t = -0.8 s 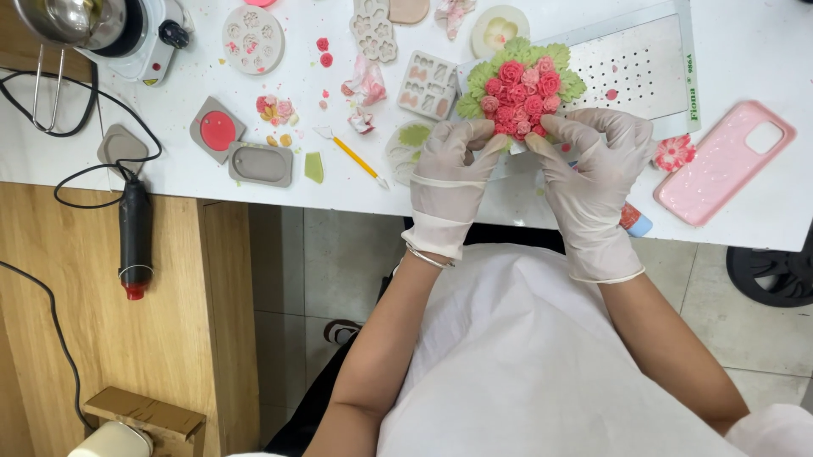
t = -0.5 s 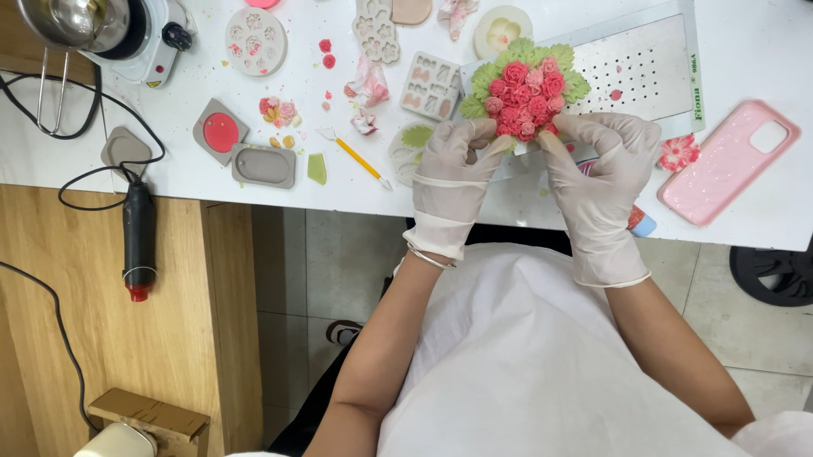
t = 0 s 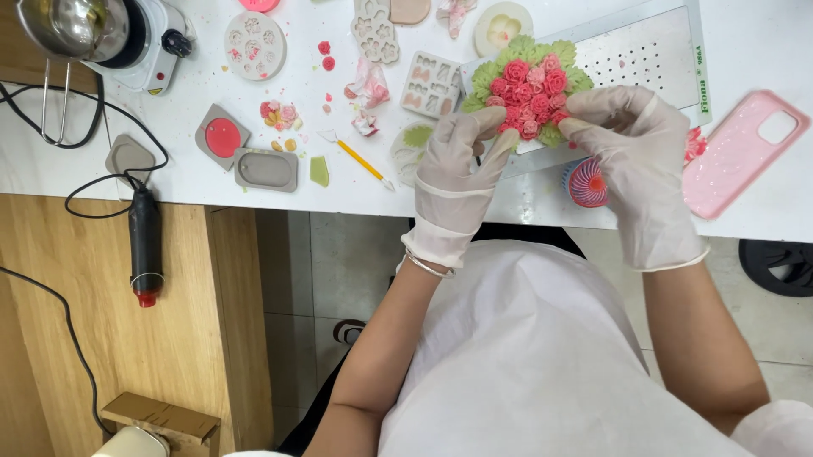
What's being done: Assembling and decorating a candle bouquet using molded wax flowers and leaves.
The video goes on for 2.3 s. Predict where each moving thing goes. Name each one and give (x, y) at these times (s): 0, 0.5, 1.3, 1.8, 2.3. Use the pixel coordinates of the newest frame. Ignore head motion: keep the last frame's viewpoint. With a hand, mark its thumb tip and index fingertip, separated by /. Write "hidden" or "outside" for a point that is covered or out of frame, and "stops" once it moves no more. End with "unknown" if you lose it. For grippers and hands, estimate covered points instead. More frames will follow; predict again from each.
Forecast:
small red wax flower: (560, 117) (539, 119) hidden hidden hidden
left hand: (514, 139)/(497, 112) (527, 132)/(528, 110) (538, 138)/(533, 114) (511, 156)/(499, 129) (727, 318)/(733, 302)
right hand: (573, 114)/(590, 95) (551, 121)/(542, 99) (561, 120)/(554, 90) (652, 108)/(665, 91) outside

